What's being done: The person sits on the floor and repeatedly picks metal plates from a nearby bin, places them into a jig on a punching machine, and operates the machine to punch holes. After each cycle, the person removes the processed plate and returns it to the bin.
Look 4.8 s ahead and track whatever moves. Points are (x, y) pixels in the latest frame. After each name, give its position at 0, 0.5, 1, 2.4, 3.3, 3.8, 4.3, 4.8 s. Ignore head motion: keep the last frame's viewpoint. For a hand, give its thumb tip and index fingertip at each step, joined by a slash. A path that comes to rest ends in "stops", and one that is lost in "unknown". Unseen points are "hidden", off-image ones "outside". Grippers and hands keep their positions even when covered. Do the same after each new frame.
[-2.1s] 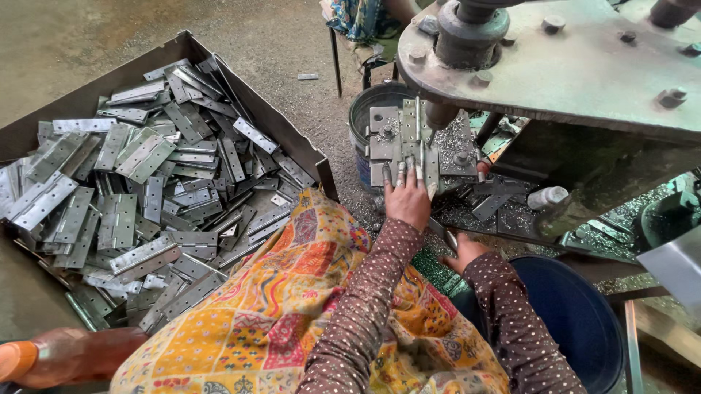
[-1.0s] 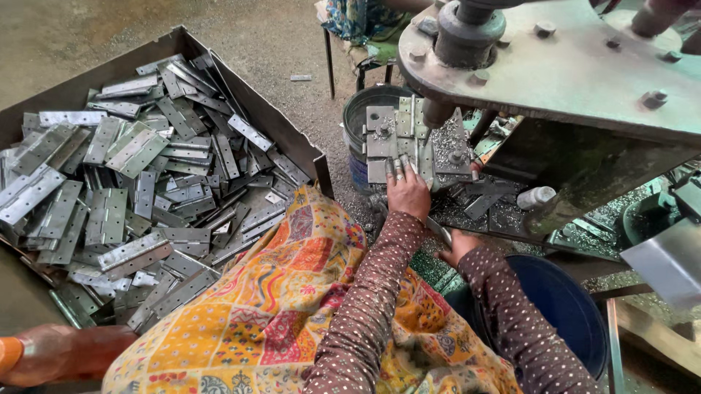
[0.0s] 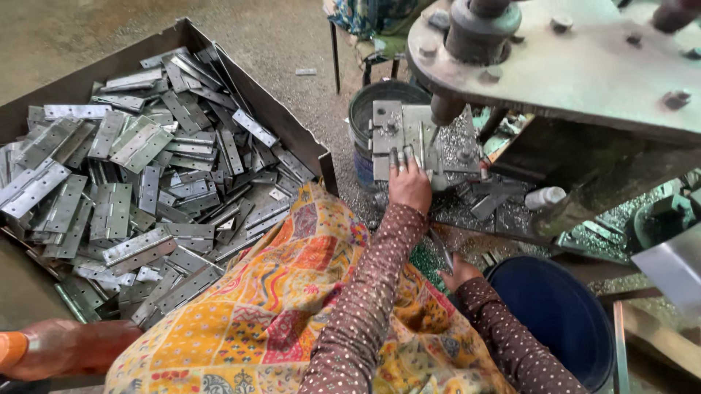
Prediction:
metal machine lever handle: (442, 252) (439, 256) (443, 235) (443, 224) (447, 227) (448, 250) (446, 242) (444, 234)
steel hinge plate: (419, 146) (422, 140) (423, 150) (433, 164) (426, 164) (426, 168) (423, 166) (418, 148)
left hand: (420, 178)/(413, 175) (424, 168)/(420, 155) (424, 187)/(417, 183) (452, 160)/(443, 158) (426, 191)/(419, 180) (425, 193)/(420, 185) (423, 194)/(415, 186) (423, 170)/(416, 169)
right hand: (439, 274)/(454, 264) (441, 273)/(458, 261) (441, 260)/(464, 243) (438, 248)/(461, 236) (445, 252)/(466, 239) (444, 276)/(463, 263) (440, 271)/(458, 254) (441, 261)/(461, 241)

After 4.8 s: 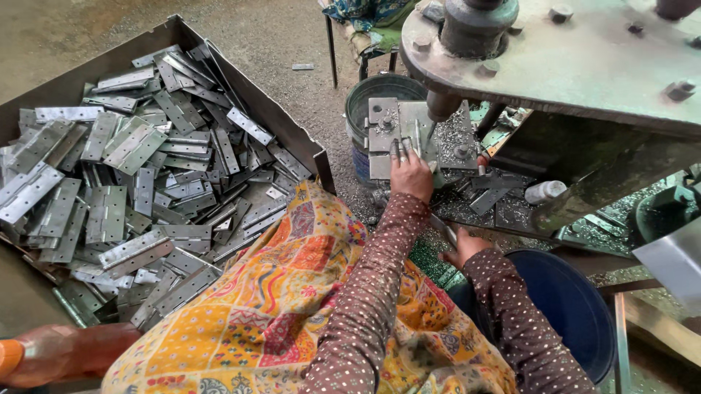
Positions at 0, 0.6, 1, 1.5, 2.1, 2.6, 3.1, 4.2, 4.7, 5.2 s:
metal machine lever handle: (445, 230) (447, 240) (443, 248) (446, 249) (440, 256) (447, 227) (442, 223) (443, 224) (439, 221) (445, 223)
steel hinge plate: (416, 143) (420, 150) (418, 126) (417, 122) (418, 122) (410, 116) stops
left hand: (422, 166)/(415, 165) (421, 172)/(416, 163) (422, 167)/(418, 162) (417, 150)/(410, 145) (417, 154)/(412, 160) (357, 161)/(351, 140) (261, 252)/(263, 232) (205, 392)/(174, 378) (344, 348)/(338, 331) (236, 313)/(216, 297)
right hand: (443, 257)/(462, 236) (444, 265)/(463, 251) (442, 274)/(458, 263) (443, 265)/(458, 260) (441, 270)/(457, 260) (451, 257)/(467, 244) (451, 252)/(464, 230) (448, 248)/(464, 233) (453, 246)/(463, 241) (450, 248)/(468, 232)

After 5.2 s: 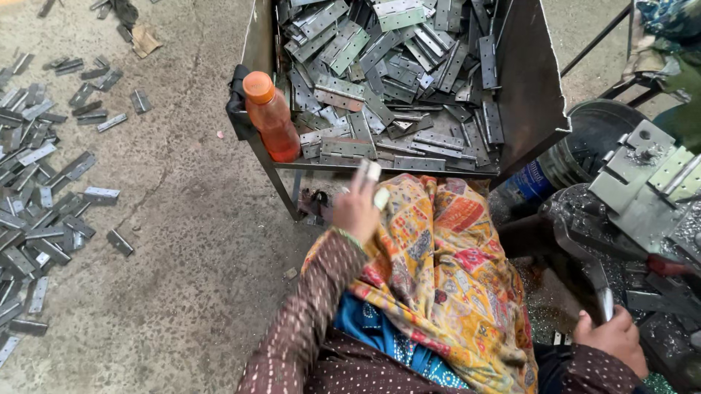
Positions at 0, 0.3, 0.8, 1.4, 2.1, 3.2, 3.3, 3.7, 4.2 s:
metal machine lever handle: (601, 293) (595, 294) (596, 298) (578, 307) (566, 310) (576, 303) (573, 307) (567, 304) (552, 314)
steel hinge plate: (348, 150) (340, 152) (356, 162) (618, 232) (640, 231) (645, 206) (648, 202) (643, 204) (655, 202)
left hand: (373, 207)/(369, 182) (358, 159)/(369, 150) (366, 162)/(361, 161) (599, 260)/(614, 260) (612, 252)/(605, 240) (619, 234)/(612, 224) stops
right hand: (584, 316)/(619, 319) (579, 321)/(608, 323) (571, 318)/(608, 316) (551, 322)/(574, 325) (551, 327)/(573, 333) (557, 323)/(575, 331) (557, 325)/(570, 330) (550, 323)/(572, 328) (534, 328)/(554, 331)

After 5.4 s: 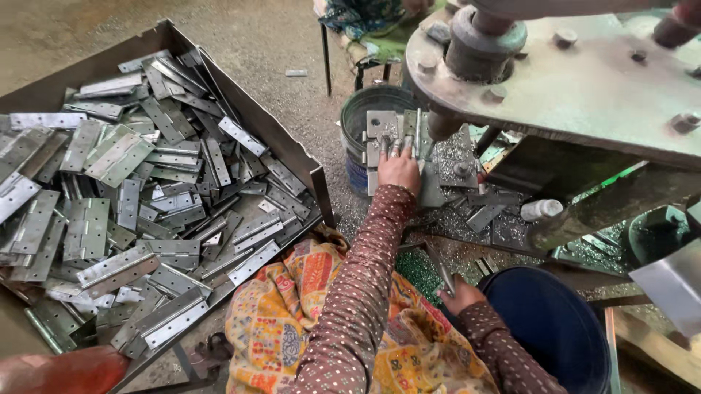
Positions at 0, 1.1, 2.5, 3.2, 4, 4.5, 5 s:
metal machine lever handle: (442, 271) (450, 260) (441, 270) (442, 265) (454, 254) (457, 239) (449, 253)
steel hinge plate: (416, 134) (413, 171) (415, 159) (419, 144) (414, 133) stops
steel hinge plate: (172, 320) (172, 320) (172, 320) (172, 320) (172, 320) (167, 316) (210, 248)
left hand: (412, 167)/(409, 170) (414, 186)/(403, 167) (422, 185)/(413, 181) (422, 184)/(417, 175) (377, 199)/(376, 189) (199, 286)/(206, 272) (222, 258)/(208, 237)
right hand: (436, 288)/(451, 278) (460, 258)/(477, 245) (438, 283)/(452, 279) (437, 287)/(450, 282) (441, 267)/(468, 266) (448, 269)/(473, 265) (445, 273)/(463, 269)

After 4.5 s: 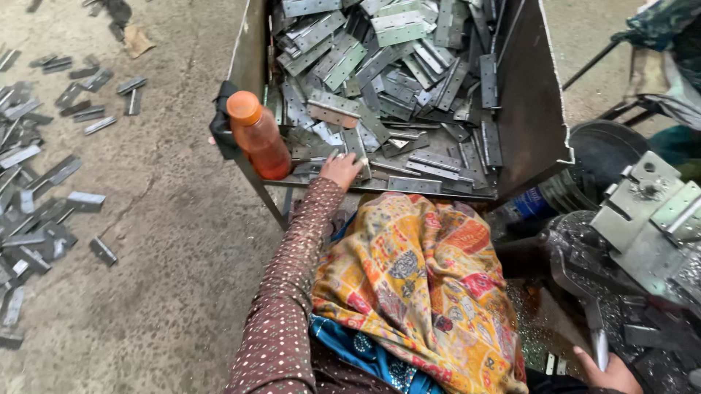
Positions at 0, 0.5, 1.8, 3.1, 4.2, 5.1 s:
metal machine lever handle: (596, 328) (569, 331) (581, 329) (549, 329) (550, 336) (602, 352)
steel hinge plate: (334, 172) (430, 153) (663, 248) (658, 240) (694, 215) (699, 276)
left hand: (352, 169)/(363, 163) (405, 166)/(412, 141) (636, 259)/(633, 246) (619, 263)/(607, 255) (637, 241)/(622, 240) (693, 281)/(668, 260)
right hand: (562, 343)/(587, 362) (551, 342)/(567, 354) (557, 343)/(588, 352) (534, 347)/(550, 357) (533, 345)/(546, 353) (639, 359)/(669, 375)

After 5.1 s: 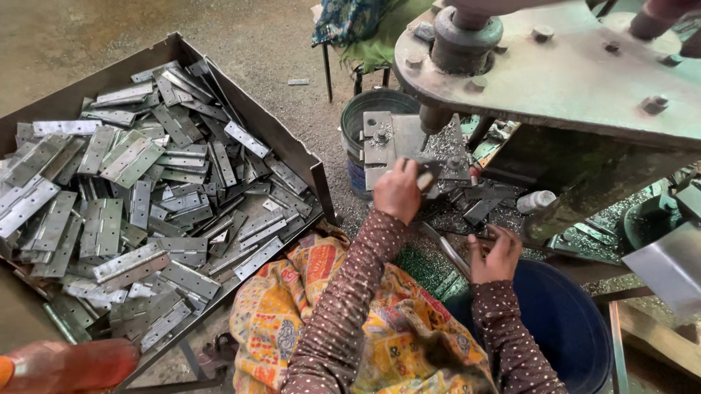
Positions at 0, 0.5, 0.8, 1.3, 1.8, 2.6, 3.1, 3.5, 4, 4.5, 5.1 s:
metal machine lever handle: (453, 255) (451, 254) (450, 253) (444, 266) (445, 253) (442, 270) (446, 274) (463, 246) (454, 233) (458, 232) (446, 247)
steel hinge plate: (422, 175) (396, 175) (401, 183) (415, 165) (411, 159) (414, 148) (413, 136) stops
steel hinge plate: (164, 323) (164, 323) (164, 323) (164, 323) (164, 323) (164, 323) (164, 323) (164, 323) (164, 323) (171, 306) (258, 234)
left hand: (432, 176)/(415, 174) (398, 185)/(392, 174) (407, 204)/(400, 184) (418, 183)/(413, 175) (419, 183)/(412, 175) (416, 183)/(413, 176) (414, 172)/(411, 169) (378, 189)/(370, 176) (193, 287)/(188, 267) (196, 288)/(202, 274) (268, 248)/(278, 234)
right hand: (468, 240)/(491, 232) (463, 248)/(478, 237) (462, 249)/(476, 239) (438, 280)/(459, 262) (443, 273)/(460, 264) (442, 283)/(456, 277) (445, 287)/(461, 280) (453, 259)/(477, 253) (434, 255)/(460, 241) (449, 258)/(476, 255) (447, 269)/(465, 263)

